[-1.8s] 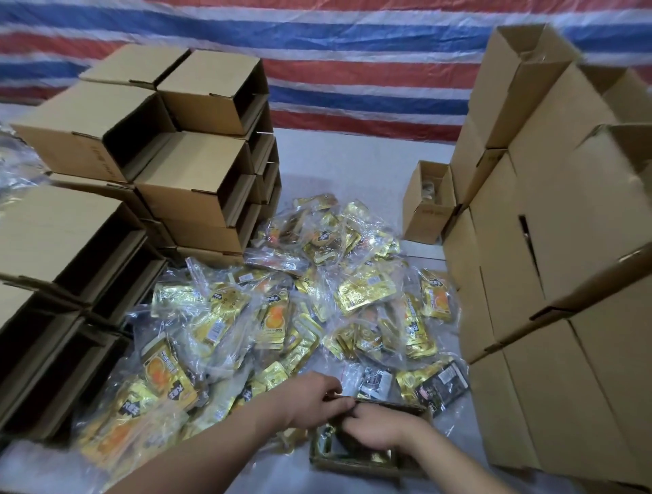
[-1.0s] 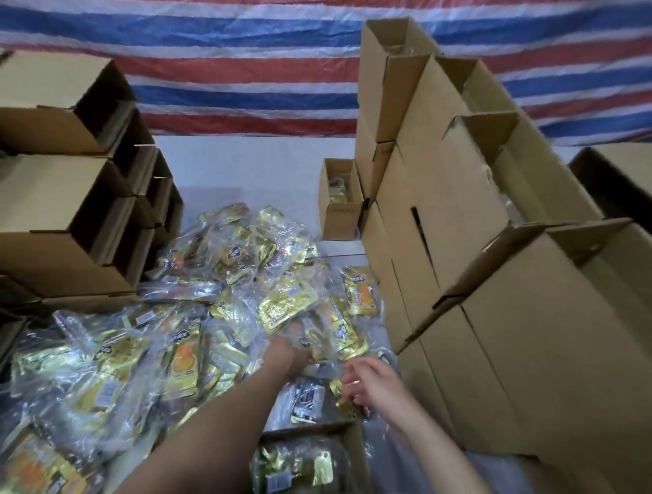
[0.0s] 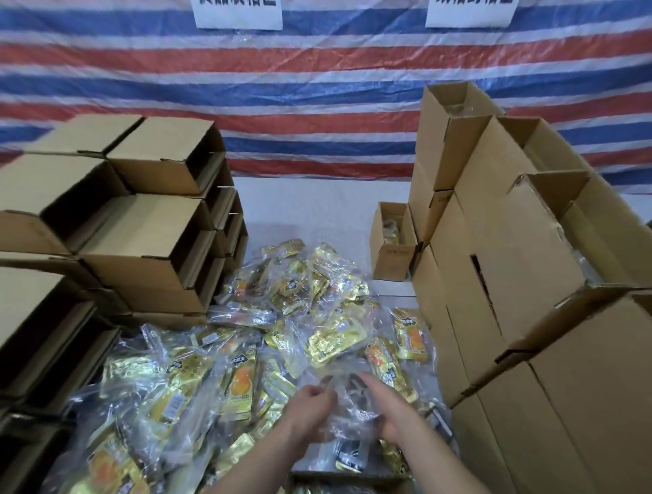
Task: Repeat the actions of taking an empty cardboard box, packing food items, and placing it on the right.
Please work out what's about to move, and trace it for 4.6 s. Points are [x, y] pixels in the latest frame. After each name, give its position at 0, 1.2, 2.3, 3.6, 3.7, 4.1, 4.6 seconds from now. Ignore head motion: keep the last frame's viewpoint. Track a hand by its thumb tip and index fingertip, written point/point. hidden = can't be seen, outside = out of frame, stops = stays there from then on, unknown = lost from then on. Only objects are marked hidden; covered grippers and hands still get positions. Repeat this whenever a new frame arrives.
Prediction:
small open cardboard box: [346, 484] [346, 484] [346, 484] [346, 484] [346, 484] [346, 484] outside
clear bag of gold snack packets: [348, 402] [344, 305] [367, 295] [404, 398] [416, 382] [363, 459] outside
left hand: [333, 396]/[336, 401] [346, 289]/[334, 262] [372, 254]/[384, 243] [431, 256]/[417, 279] [407, 282]/[382, 302] [355, 450]/[342, 441] [304, 464]/[302, 477]
right hand: [350, 371]/[343, 393] [343, 309]/[353, 279] [344, 292]/[381, 247] unknown

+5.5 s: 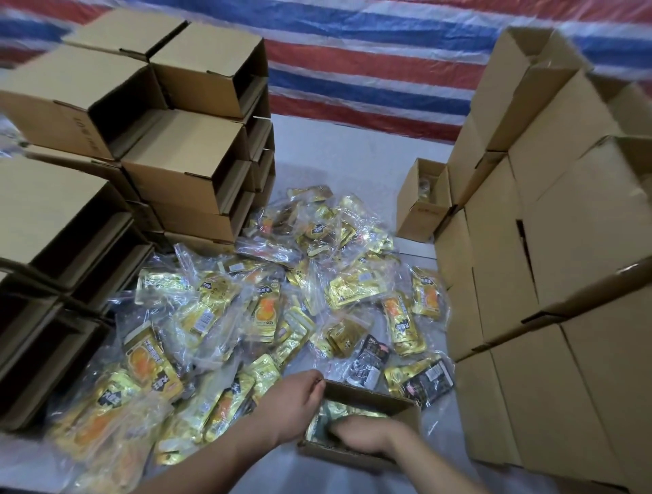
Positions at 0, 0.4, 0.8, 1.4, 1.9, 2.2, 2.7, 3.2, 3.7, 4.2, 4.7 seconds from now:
small open cardboard box: [362, 428] [362, 429] [361, 422] [409, 309] [433, 186] [446, 147] [452, 143] [451, 150] [449, 150] [445, 157] [445, 157]
clear bag of gold snack packets: [341, 420] [350, 423] [350, 423] [409, 304] [431, 185] [443, 141] [453, 132] [452, 139] [451, 134] [454, 130] hidden
left hand: [324, 378]/[323, 386] [325, 377]/[324, 388] [325, 376]/[325, 387] [368, 269]/[354, 267] [411, 202]/[405, 196] [426, 156]/[433, 160] [444, 143]/[452, 151] [446, 148]/[449, 160] [461, 134]/[433, 153] [400, 192]/[394, 208] [305, 288]/[308, 299]
right hand: [325, 427]/[329, 447] [371, 393]/[363, 386] [379, 391]/[375, 397] [436, 310]/[435, 308] [448, 202]/[452, 199] [449, 153]/[457, 173] [467, 141]/[464, 165] [468, 149]/[462, 172] [467, 150]/[467, 178] [421, 201]/[412, 204] [335, 286]/[329, 289]

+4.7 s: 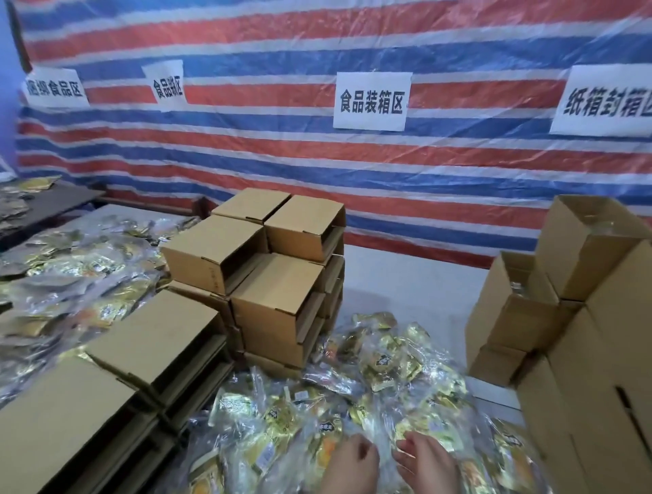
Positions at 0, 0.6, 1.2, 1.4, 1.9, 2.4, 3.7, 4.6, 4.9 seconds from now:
small open cardboard box: [214, 253] [214, 252] [228, 239] [290, 264] outside outside outside stops
clear bag of black snack packets: outside outside outside outside outside outside outside [507, 460] outside
left hand: [374, 439]/[377, 454] [245, 262]/[233, 233] [184, 222]/[207, 203] [226, 219]/[261, 204] [382, 441]/[399, 445] outside outside [487, 437]/[477, 397] outside
right hand: [405, 440]/[398, 443] [327, 295]/[338, 287] [324, 227]/[331, 207] [317, 229]/[316, 192] [450, 472]/[460, 485] outside outside [484, 422]/[451, 412] [485, 481]/[468, 458]

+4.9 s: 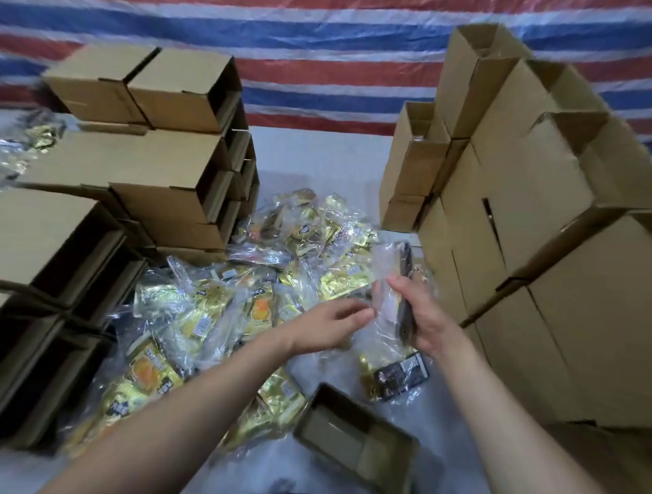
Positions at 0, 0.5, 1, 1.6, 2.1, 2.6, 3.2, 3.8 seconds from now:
small open cardboard box: [357, 440] [353, 414] [354, 381] [353, 380] [354, 384] [353, 379] stops
clear bag of black snack packets: [393, 295] [362, 370] [332, 384] [339, 384] [343, 380] stops
clear bag of gold and orange snack packets: [260, 310] [260, 310] [260, 310] [260, 310] [260, 310] [265, 307] [270, 312] [303, 250]
left hand: [375, 314]/[375, 311] [321, 368]/[321, 374] [326, 345]/[320, 353] [325, 347]/[318, 354] [329, 354]/[323, 353] [287, 307]/[271, 310] [283, 315]/[273, 308] [312, 269]/[294, 248]
right hand: [381, 280]/[370, 272] [346, 385]/[342, 339] [336, 401]/[323, 364] [331, 392]/[332, 395] [354, 320]/[354, 327] [361, 306]/[362, 326] [359, 300]/[363, 322] [337, 256]/[337, 260]

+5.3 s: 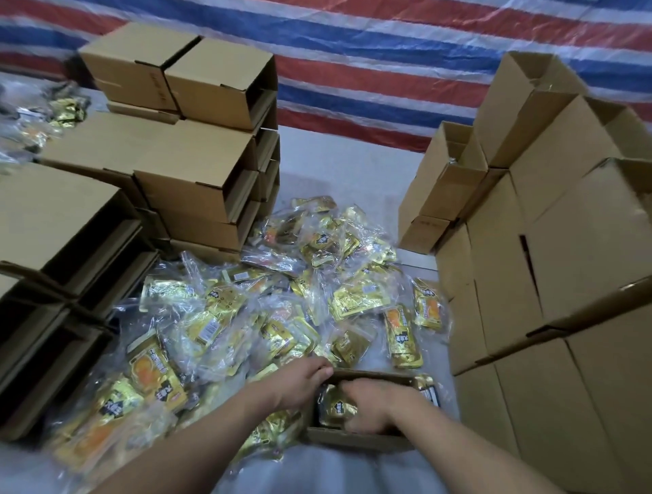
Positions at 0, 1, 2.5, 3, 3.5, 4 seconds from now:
small open cardboard box: [367, 413] [363, 409] [442, 254] [439, 258] [434, 262] [429, 267]
clear bag of gold and orange snack packets: [339, 405] [356, 411] [441, 257] [437, 259] [431, 259] [429, 261]
clear bag of gold and orange snack packets: [428, 305] [428, 305] [410, 311] [406, 312] [388, 318] [388, 318]
left hand: [330, 367]/[329, 373] [336, 364]/[333, 372] [417, 320]/[409, 303] [399, 318]/[393, 294] [360, 319]/[374, 295] [366, 319]/[374, 303]
right hand: [347, 428]/[342, 407] [361, 374]/[353, 372] [471, 267]/[468, 268] [469, 268]/[471, 260] [457, 273]/[461, 266] [451, 266]/[458, 264]

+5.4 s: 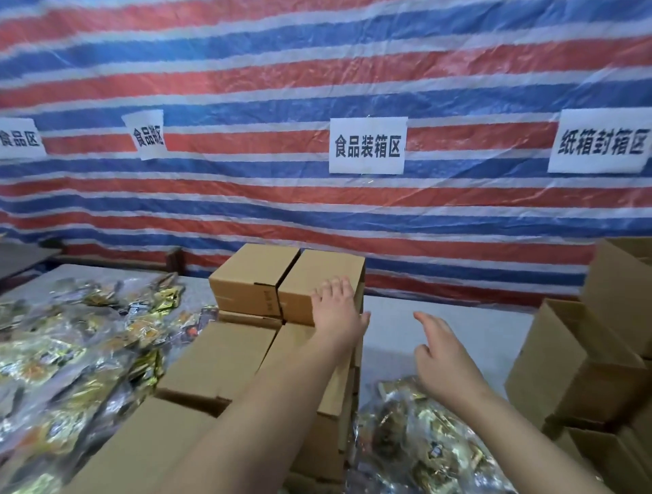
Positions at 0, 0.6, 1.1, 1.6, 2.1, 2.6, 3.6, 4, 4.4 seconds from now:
small open cardboard box: [321, 285] [394, 296] outside outside outside outside outside hidden hidden
left hand: [367, 309]/[341, 275] [372, 267]/[386, 263] outside outside outside outside outside outside outside
right hand: [423, 342]/[414, 309] [452, 284]/[464, 239] outside outside outside outside outside outside outside

